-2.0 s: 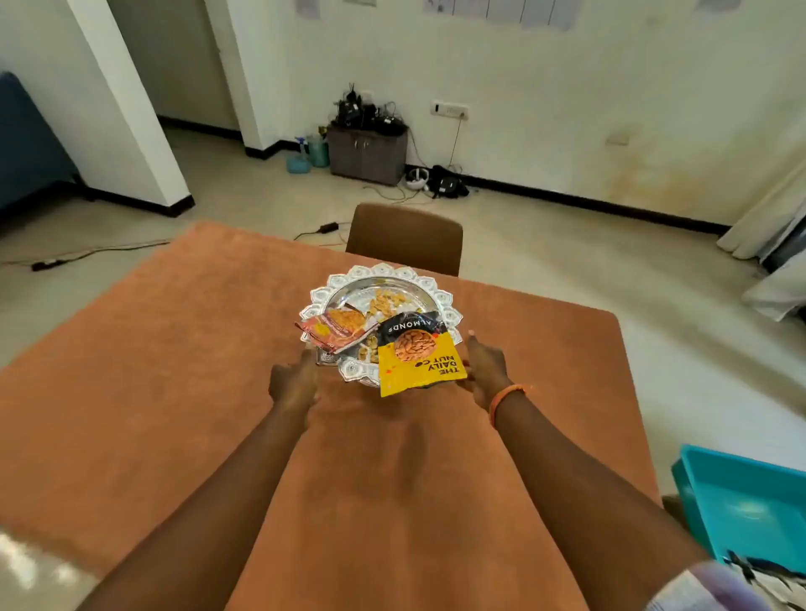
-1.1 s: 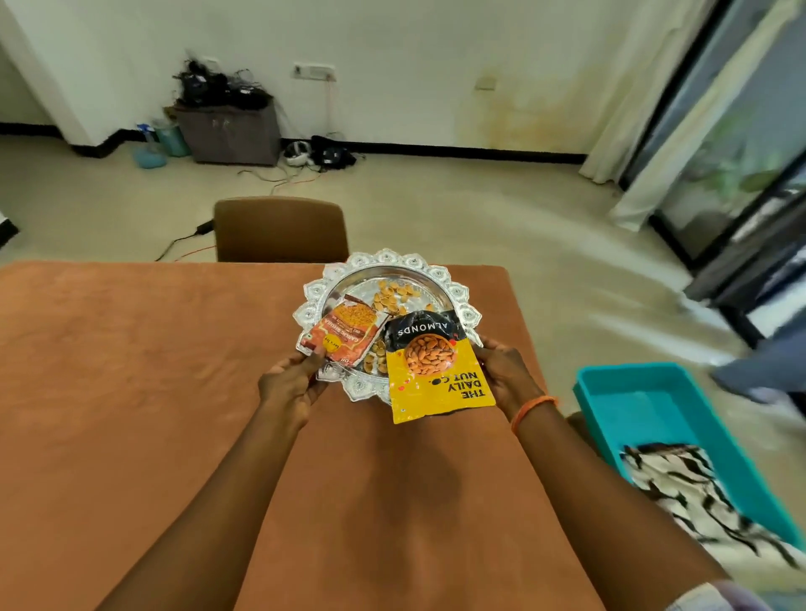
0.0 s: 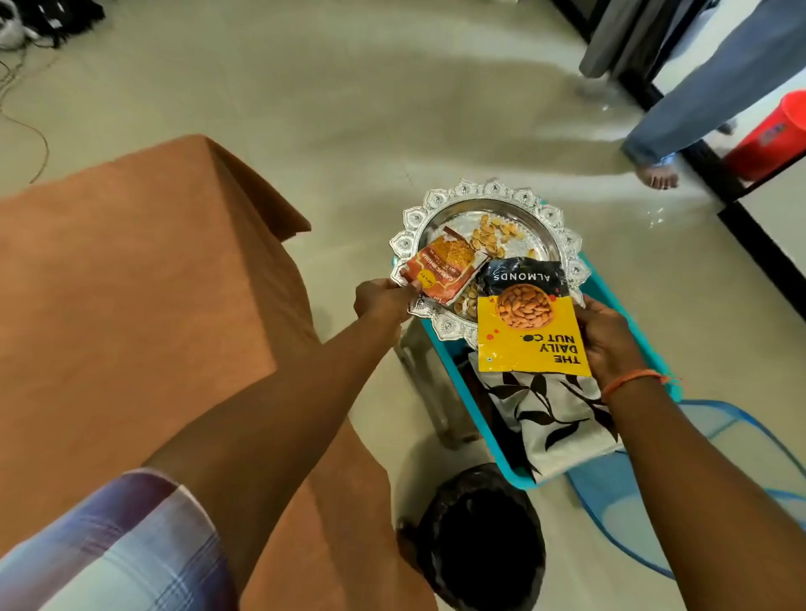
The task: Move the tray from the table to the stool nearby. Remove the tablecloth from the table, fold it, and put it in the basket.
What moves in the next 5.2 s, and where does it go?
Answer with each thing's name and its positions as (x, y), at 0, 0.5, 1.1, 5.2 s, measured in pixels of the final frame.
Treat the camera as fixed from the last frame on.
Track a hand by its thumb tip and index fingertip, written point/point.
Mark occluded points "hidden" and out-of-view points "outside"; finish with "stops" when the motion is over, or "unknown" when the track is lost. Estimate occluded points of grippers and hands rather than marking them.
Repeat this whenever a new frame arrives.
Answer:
orange tablecloth: (126, 340) (126, 340) (126, 340) outside
left hand: (421, 285)/(410, 289) (427, 304)/(412, 312) (305, 540)/(278, 469) outside
right hand: (563, 305)/(556, 296) (559, 315)/(554, 310) (460, 447)/(490, 426) outside

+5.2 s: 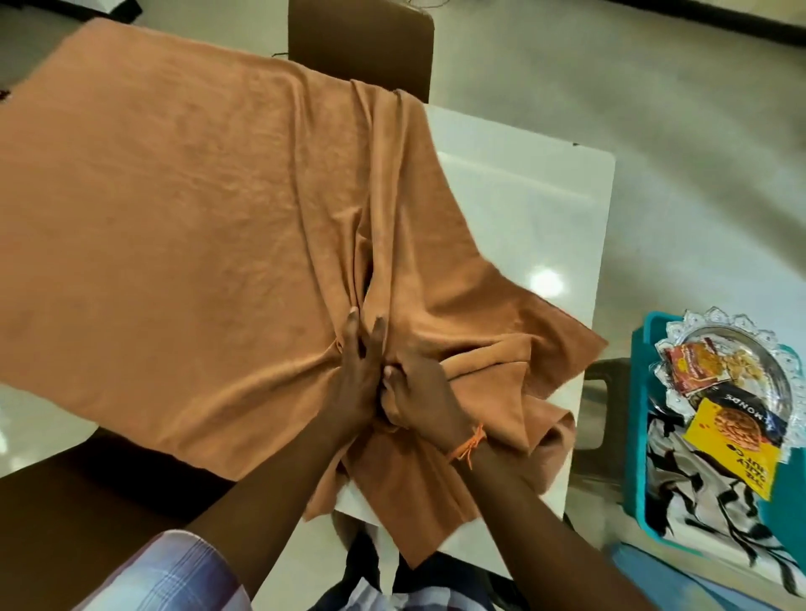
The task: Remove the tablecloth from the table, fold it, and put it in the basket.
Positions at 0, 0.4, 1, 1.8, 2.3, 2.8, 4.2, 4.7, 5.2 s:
orange tablecloth: (277, 265) (265, 279) (151, 266) (82, 258) (76, 258) (27, 250) outside (47, 213) (80, 207)
left hand: (397, 387)/(381, 316) (384, 368)/(395, 341) (292, 395)/(285, 368) (172, 396)/(169, 413) (85, 398)/(100, 380) outside outside outside outside

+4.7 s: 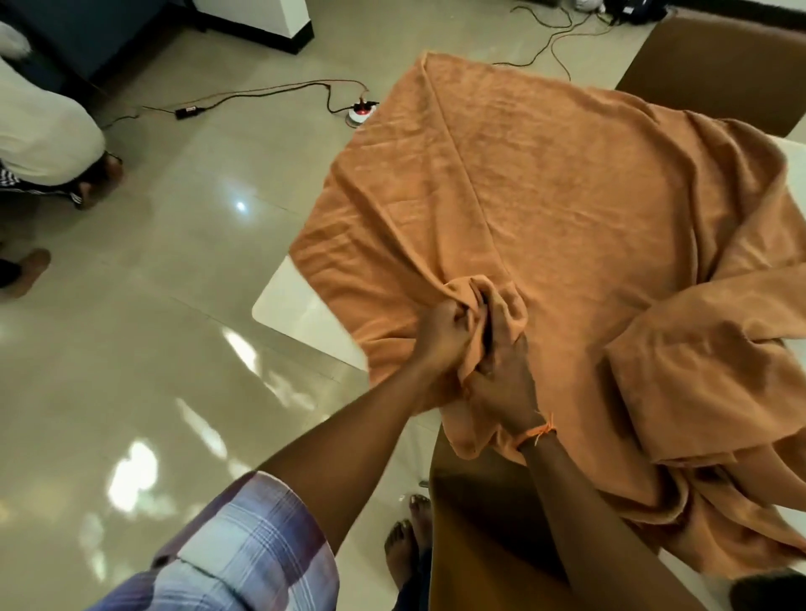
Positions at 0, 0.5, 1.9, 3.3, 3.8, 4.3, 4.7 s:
orange tablecloth: (554, 258) (573, 252) (536, 221) (641, 305) (688, 320) outside outside
left hand: (471, 319)/(473, 329) (449, 298)/(415, 235) (443, 277)/(458, 264) (597, 400)/(567, 355) (690, 438)/(697, 455) outside outside
right hand: (478, 386)/(489, 370) (528, 302)/(537, 301) (454, 246)/(472, 229) (675, 454)/(711, 439) (655, 449)/(667, 424) outside outside

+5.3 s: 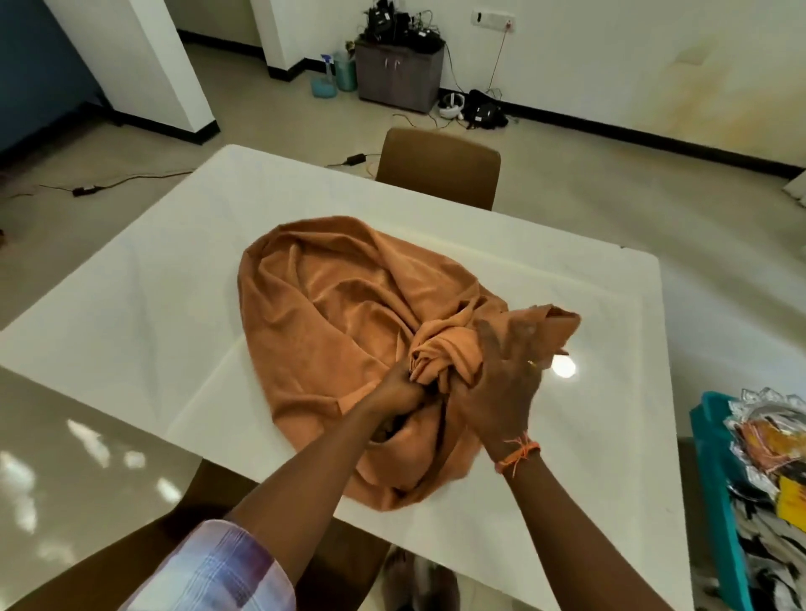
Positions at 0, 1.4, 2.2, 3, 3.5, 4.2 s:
orange tablecloth: (378, 346) (383, 365) (372, 378) (388, 436) (379, 442) (405, 424)
left hand: (443, 390)/(445, 366) (434, 386)/(429, 367) (437, 373)/(389, 351) (368, 366)/(370, 380) (356, 398)/(324, 386) (359, 371)/(356, 383)
right hand: (461, 361)/(501, 324) (434, 362)/(443, 344) (426, 459)/(450, 409) (381, 452)/(375, 380) (390, 394)/(393, 372) (415, 375)/(453, 347)

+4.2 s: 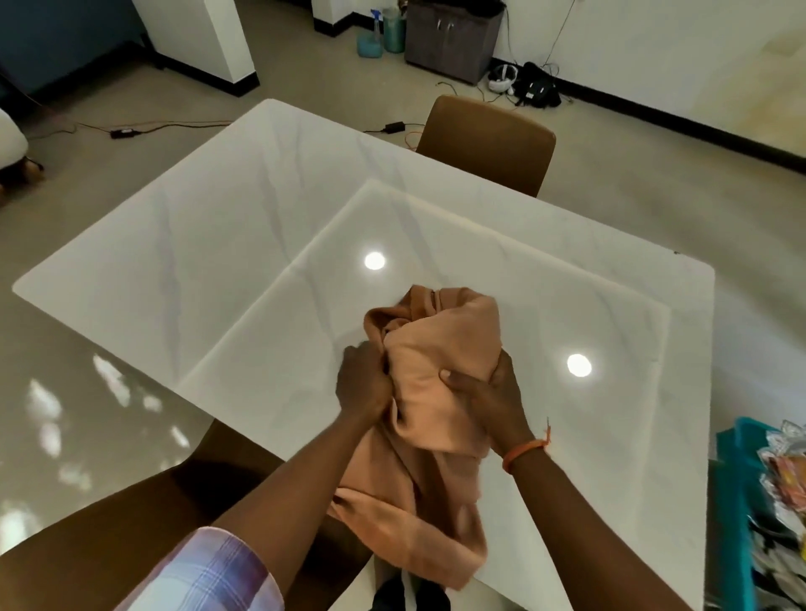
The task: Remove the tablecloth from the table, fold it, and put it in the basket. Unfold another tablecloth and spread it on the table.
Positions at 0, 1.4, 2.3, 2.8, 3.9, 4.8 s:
orange tablecloth: (424, 416) (448, 410) (508, 448) outside outside outside
left hand: (382, 355)/(378, 367) (444, 399)/(408, 376) (524, 382)/(519, 396) outside outside outside
right hand: (443, 368)/(484, 342) (530, 427)/(524, 440) (609, 463)/(575, 443) outside outside outside

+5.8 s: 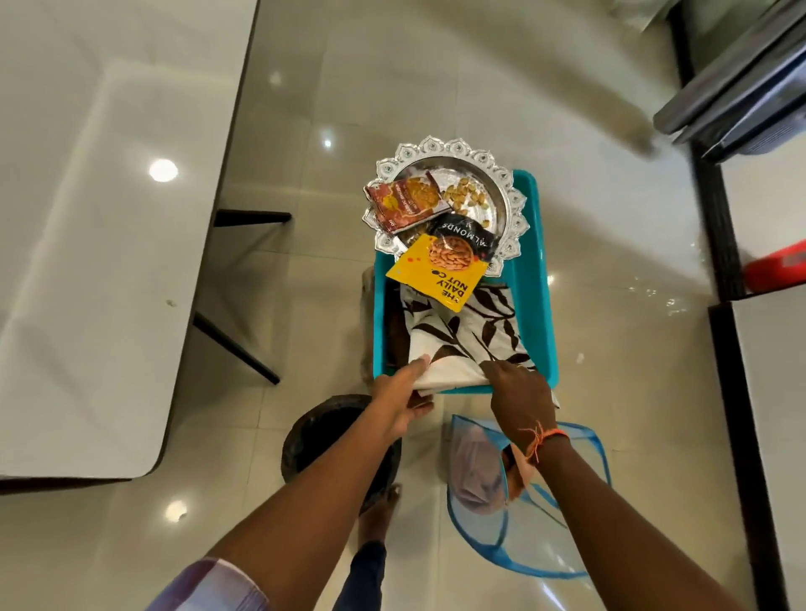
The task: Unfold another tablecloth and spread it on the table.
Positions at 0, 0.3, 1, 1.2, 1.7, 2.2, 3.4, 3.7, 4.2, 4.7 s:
brown and white leaf-print tablecloth: (460, 340) (455, 374) (339, 590) (202, 602) outside outside outside outside outside outside
left hand: (431, 359)/(418, 370) (454, 390)/(440, 380) outside outside outside outside outside outside outside outside
right hand: (501, 392)/(487, 375) (528, 427)/(516, 400) outside outside outside outside outside outside outside outside

